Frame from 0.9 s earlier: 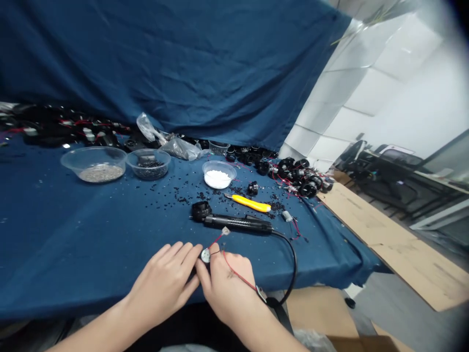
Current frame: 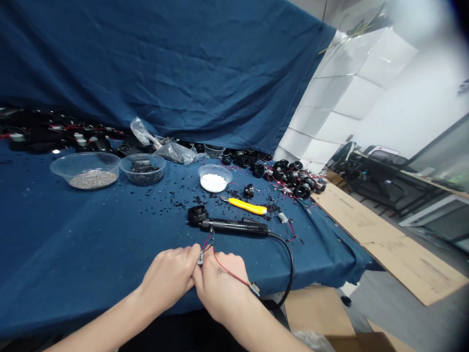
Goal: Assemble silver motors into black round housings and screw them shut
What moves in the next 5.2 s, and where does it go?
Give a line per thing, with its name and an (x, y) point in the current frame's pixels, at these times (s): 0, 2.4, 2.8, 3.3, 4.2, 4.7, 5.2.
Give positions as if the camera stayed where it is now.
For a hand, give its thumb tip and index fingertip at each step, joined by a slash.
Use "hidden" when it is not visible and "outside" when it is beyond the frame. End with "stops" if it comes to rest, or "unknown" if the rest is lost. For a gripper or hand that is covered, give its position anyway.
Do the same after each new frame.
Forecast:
silver motor with red and black wires: (201, 258) (212, 240) (215, 251) (215, 242) (192, 258) (184, 261) (182, 261)
black round housing: (197, 215) (197, 215) (197, 215) (182, 216) (180, 269) (176, 272) (176, 271)
left hand: (191, 262)/(195, 262) (204, 255)/(197, 250) (199, 253)/(200, 259) (206, 214)/(199, 209) (181, 280)/(186, 247) stops
right hand: (199, 263)/(206, 262) (210, 231)/(211, 254) (216, 237)/(219, 262) (233, 227)/(229, 245) (186, 266)/(186, 258) (186, 270)/(179, 261) (176, 276)/(176, 260)

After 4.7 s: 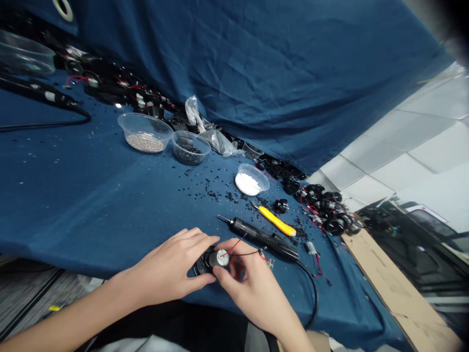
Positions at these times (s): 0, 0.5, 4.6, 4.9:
silver motor with red and black wires: (221, 258) (218, 257) (236, 197) hidden
black round housing: (204, 263) (205, 262) (238, 187) (229, 190)
left hand: (211, 273)/(221, 243) (210, 272)/(221, 244) (243, 188)/(246, 186) (241, 201)/(239, 190)
right hand: (221, 268)/(215, 256) (210, 270)/(211, 253) (251, 205)/(246, 200) (236, 200)/(234, 199)

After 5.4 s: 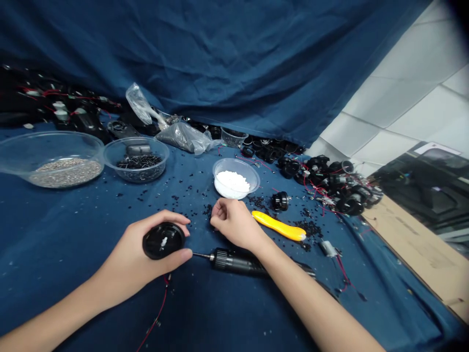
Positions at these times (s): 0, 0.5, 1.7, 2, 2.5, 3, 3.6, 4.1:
black round housing: (163, 241) (161, 237) (157, 229) (157, 229) (161, 241) (157, 249) (165, 263) (169, 265)
black electric screwdriver: (253, 265) (253, 265) (253, 265) (253, 265) (257, 263) (287, 273) (254, 292) (250, 293)
left hand: (192, 245)/(188, 226) (190, 242)/(186, 223) (184, 231)/(178, 209) (184, 233)/(178, 208) (186, 254)/(184, 214) (186, 261)/(182, 211) (177, 258)/(197, 228) (174, 263)/(200, 233)
right hand: (217, 219)/(214, 220) (201, 227)/(199, 225) (198, 254)/(183, 258) (203, 251)/(184, 260) (234, 269)/(225, 250) (287, 298)/(280, 263) (263, 319)/(257, 303) (263, 340)/(249, 302)

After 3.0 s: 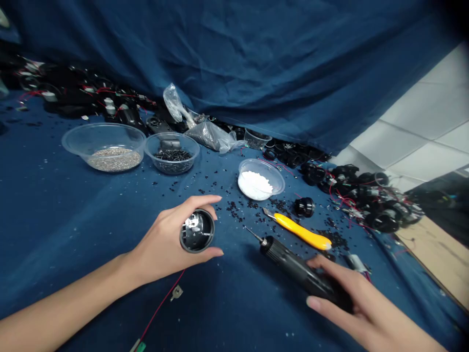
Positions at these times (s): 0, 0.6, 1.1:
black round housing: (196, 231) (202, 245) (203, 248)
black electric screwdriver: (308, 278) (274, 290) (270, 290)
left hand: (220, 246)/(219, 200) (210, 243)/(232, 217) (205, 247)/(232, 223)
right hand: (312, 300)/(305, 265) (292, 313)/(285, 297) (293, 331)/(276, 294)

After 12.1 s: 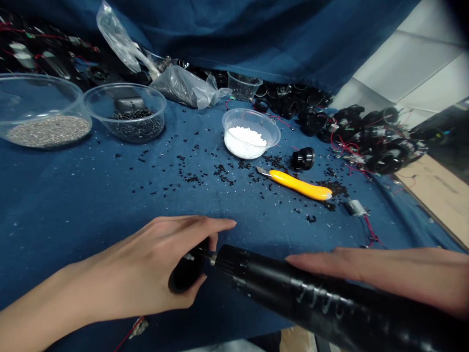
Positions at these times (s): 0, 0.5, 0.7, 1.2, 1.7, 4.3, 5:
black round housing: (188, 269) (189, 276) (189, 278) (188, 255) (191, 263) (173, 287) (179, 287)
black electric screwdriver: hidden hidden hidden (294, 245) (281, 244) stops
yellow-handled tool: (298, 185) (298, 185) (298, 185) (298, 185) (295, 185) hidden (242, 309)
left hand: (197, 271)/(236, 227) (196, 282)/(232, 237) (194, 291)/(233, 242) (212, 328)/(231, 217) (220, 346)/(232, 235) (224, 315)/(224, 223) (222, 305)/(225, 219)

